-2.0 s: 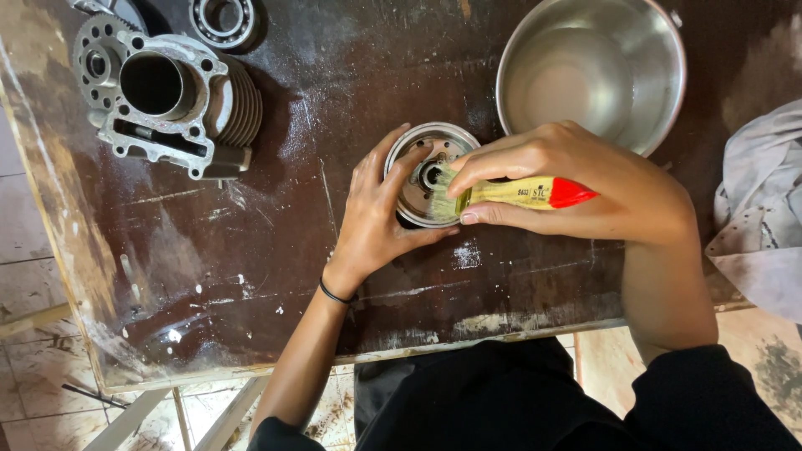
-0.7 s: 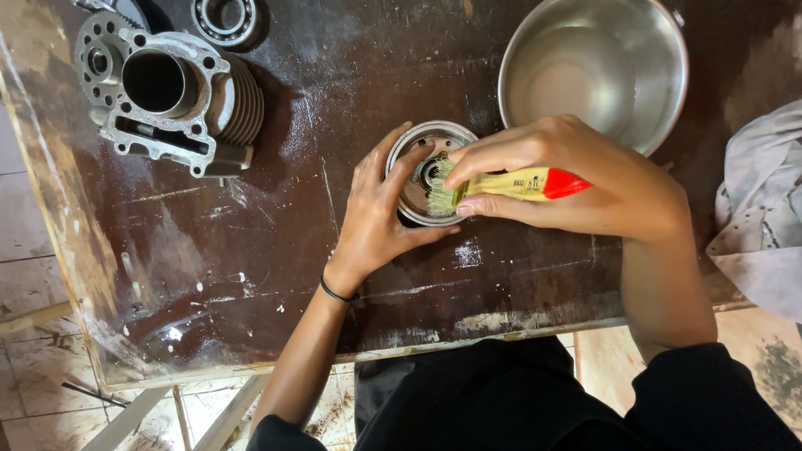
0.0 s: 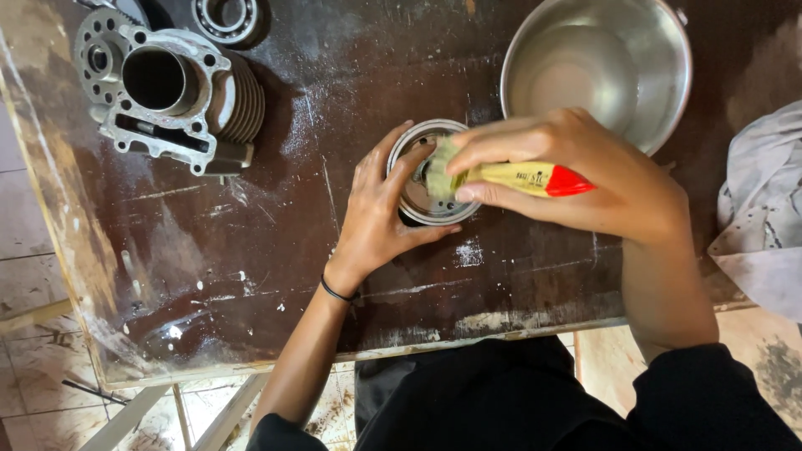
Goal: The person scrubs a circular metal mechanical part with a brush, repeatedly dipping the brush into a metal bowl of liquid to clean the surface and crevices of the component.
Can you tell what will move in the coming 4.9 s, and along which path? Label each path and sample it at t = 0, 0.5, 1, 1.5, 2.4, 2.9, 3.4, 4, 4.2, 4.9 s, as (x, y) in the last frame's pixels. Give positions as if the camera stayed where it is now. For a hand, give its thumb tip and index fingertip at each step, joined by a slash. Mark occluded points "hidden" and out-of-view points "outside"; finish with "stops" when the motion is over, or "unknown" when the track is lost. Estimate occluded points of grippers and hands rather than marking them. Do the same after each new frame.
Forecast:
yellow paintbrush with red tip: (511, 177) (515, 187) (515, 179) (513, 183) (519, 190) (517, 179) (521, 178) (519, 179) (519, 192) (521, 183)
right hand: (468, 208)/(449, 190) (477, 211)/(459, 189) (473, 207)/(455, 184) (476, 219)/(453, 190) (481, 226)/(456, 201) (479, 215)/(455, 190) (478, 209)/(460, 188) (478, 214)/(455, 189) (481, 224)/(455, 199) (482, 209)/(459, 185)

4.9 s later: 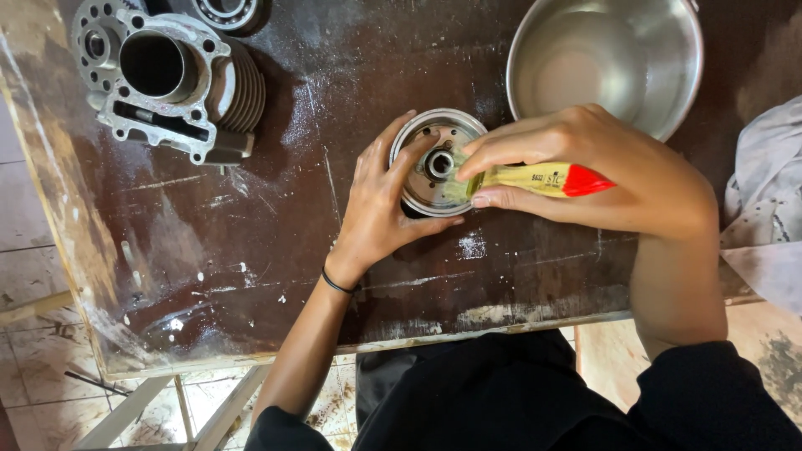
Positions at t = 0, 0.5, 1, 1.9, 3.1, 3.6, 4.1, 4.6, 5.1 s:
yellow paintbrush with red tip: (529, 178) (523, 169) (528, 179) (529, 165) (530, 179) (527, 171) (525, 174) (491, 196) (467, 245)
left hand: (458, 223)/(433, 134) (458, 224)/(433, 135) (459, 223)/(434, 133) (459, 222)/(435, 133) (459, 221)/(434, 132) (458, 221)/(434, 133) (457, 220)/(433, 132) (455, 220)/(435, 134) (460, 228)/(436, 118)
right hand: (488, 204)/(464, 179) (480, 201)/(461, 172) (484, 204)/(462, 175) (485, 191)/(462, 160) (487, 201)/(464, 171) (484, 204)/(462, 177) (477, 204)/(456, 173) (455, 216)/(436, 200) (428, 237)/(434, 219)

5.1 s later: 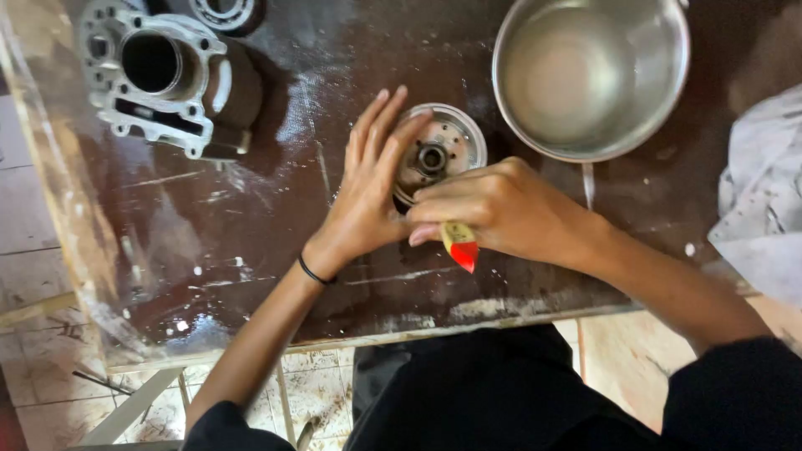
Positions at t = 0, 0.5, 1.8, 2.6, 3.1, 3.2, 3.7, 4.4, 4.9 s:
yellow paintbrush with red tip: (456, 234) (455, 217) (479, 119) (411, 206) (412, 177) (414, 191) (439, 189) (509, 138) (519, 146)
left hand: (453, 219)/(424, 108) (450, 197)/(417, 93) (464, 215)/(421, 95) (476, 229)/(429, 101) (460, 216)/(414, 85) (461, 200)/(419, 67) (466, 189)/(436, 62) (479, 201)/(442, 64) (477, 200)/(444, 64)
right hand: (417, 226)/(423, 208) (417, 219)/(423, 202) (434, 148)/(433, 138) (412, 204)/(407, 186) (413, 212)/(404, 196) (416, 200)/(403, 188) (436, 218)/(434, 198) (491, 162)/(488, 155) (490, 184)/(498, 181)

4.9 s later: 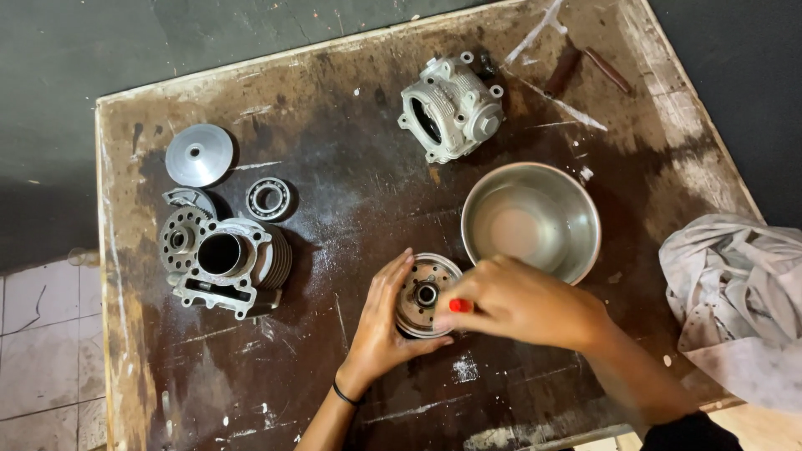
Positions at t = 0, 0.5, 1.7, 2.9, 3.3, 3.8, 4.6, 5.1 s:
yellow paintbrush with red tip: (459, 304) (456, 318) (455, 293) (458, 311) (456, 305) (452, 295) (430, 333) (424, 325)
right hand: (443, 330)/(452, 328) (441, 333)/(446, 327) (440, 319)/(456, 315) (440, 334)/(447, 327) (441, 329)/(447, 322) (443, 313)/(448, 302) (419, 346)/(411, 336) (413, 351)/(403, 341)

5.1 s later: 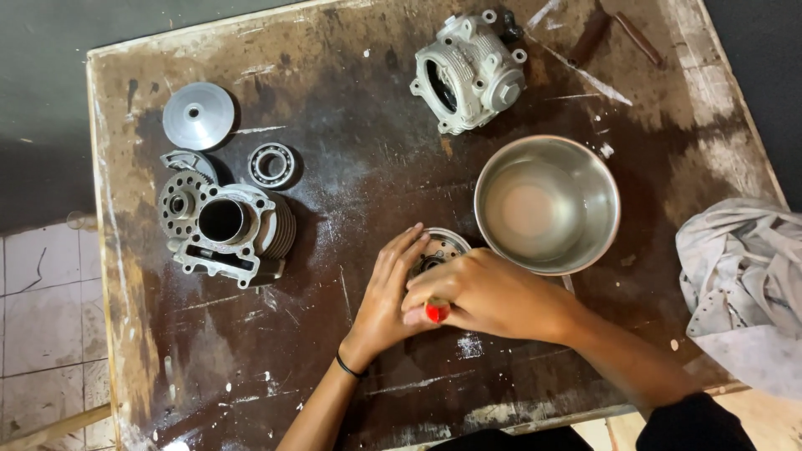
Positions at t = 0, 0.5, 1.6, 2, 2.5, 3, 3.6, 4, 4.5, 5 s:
yellow paintbrush with red tip: (435, 306) (435, 324) (435, 296) (446, 278) (424, 287) (424, 287) (427, 295) (431, 300) (429, 290) (429, 298)
right hand: (423, 331)/(412, 321) (425, 334)/(416, 326) (428, 321)/(421, 304) (439, 301)/(429, 285) (423, 306)/(416, 288) (422, 304)/(415, 286) (423, 312)/(419, 292) (426, 315)/(422, 297) (427, 316)/(430, 294) (423, 321)/(433, 301)

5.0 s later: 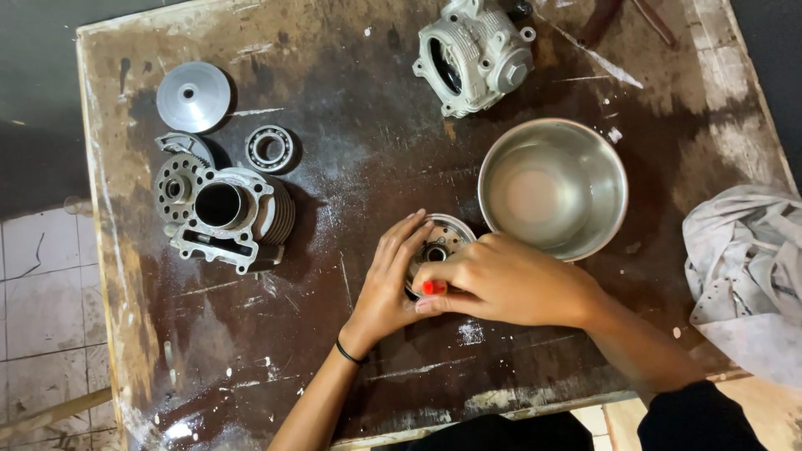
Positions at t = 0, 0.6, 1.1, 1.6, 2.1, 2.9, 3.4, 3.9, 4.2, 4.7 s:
yellow paintbrush with red tip: (432, 287) (430, 279) (431, 287) (442, 284) (435, 289) (437, 283) (423, 286) (423, 299) (424, 302) (432, 300)
right hand: (426, 311)/(436, 290) (429, 309)/(431, 286) (427, 310)/(430, 287) (434, 308)/(433, 289) (429, 308)/(432, 288) (428, 312)/(431, 291) (422, 314)/(429, 289) (421, 319)/(422, 299) (422, 317)/(420, 300) (427, 323)/(425, 306)

